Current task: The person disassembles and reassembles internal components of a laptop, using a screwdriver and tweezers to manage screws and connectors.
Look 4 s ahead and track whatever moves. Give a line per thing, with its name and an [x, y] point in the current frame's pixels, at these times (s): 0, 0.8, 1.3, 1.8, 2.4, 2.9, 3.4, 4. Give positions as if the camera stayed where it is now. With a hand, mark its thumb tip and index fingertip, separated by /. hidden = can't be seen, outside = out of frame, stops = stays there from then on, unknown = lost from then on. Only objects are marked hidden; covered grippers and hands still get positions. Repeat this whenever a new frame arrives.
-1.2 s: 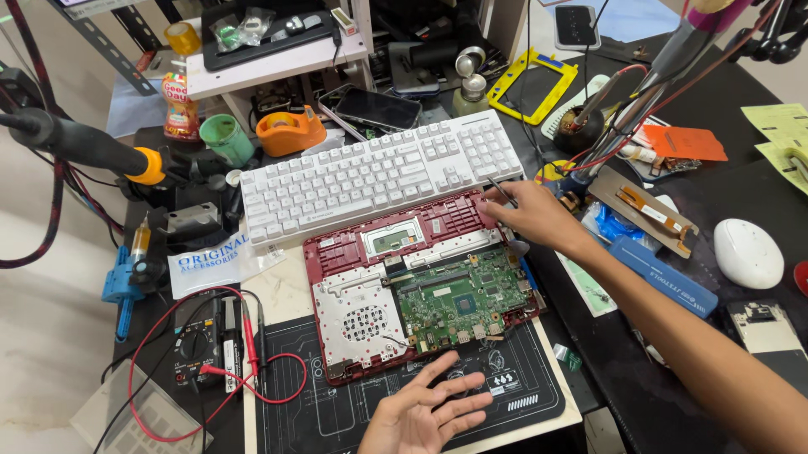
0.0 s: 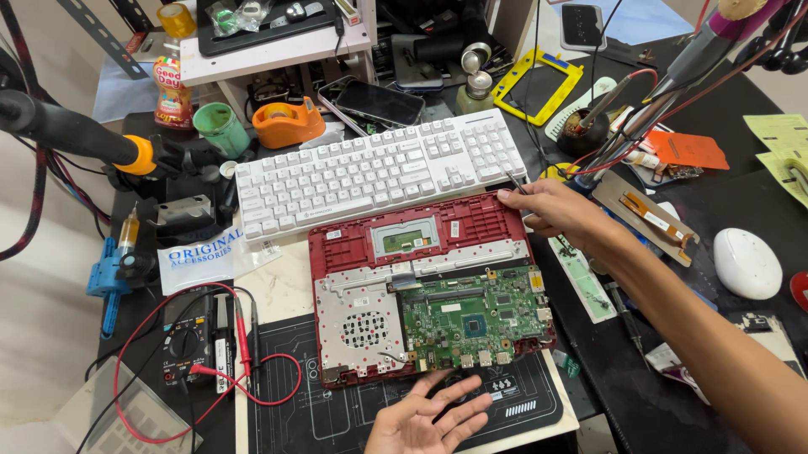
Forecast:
red laptop chassis with green motherboard: [427, 288] [438, 323] [442, 339] [450, 326] [441, 320] [432, 325] [443, 340] [446, 342]
metal tweezers: [518, 185] [555, 235] [599, 305] [584, 343] [530, 402] [454, 435] [448, 442] [459, 443]
left hand: [433, 397]/[443, 367] [380, 360]/[397, 357] [346, 323]/[373, 316] [349, 274]/[373, 268] [390, 227]/[401, 235] [457, 216]/[420, 238] [494, 240]/[451, 241] [461, 230]/[465, 214]
right hand: [504, 193]/[507, 216] [547, 251]/[527, 251] [579, 324]/[566, 303] [560, 377]/[550, 329] [512, 439]/[503, 378] outside/[460, 410] [436, 449]/[426, 440] [440, 443]/outside

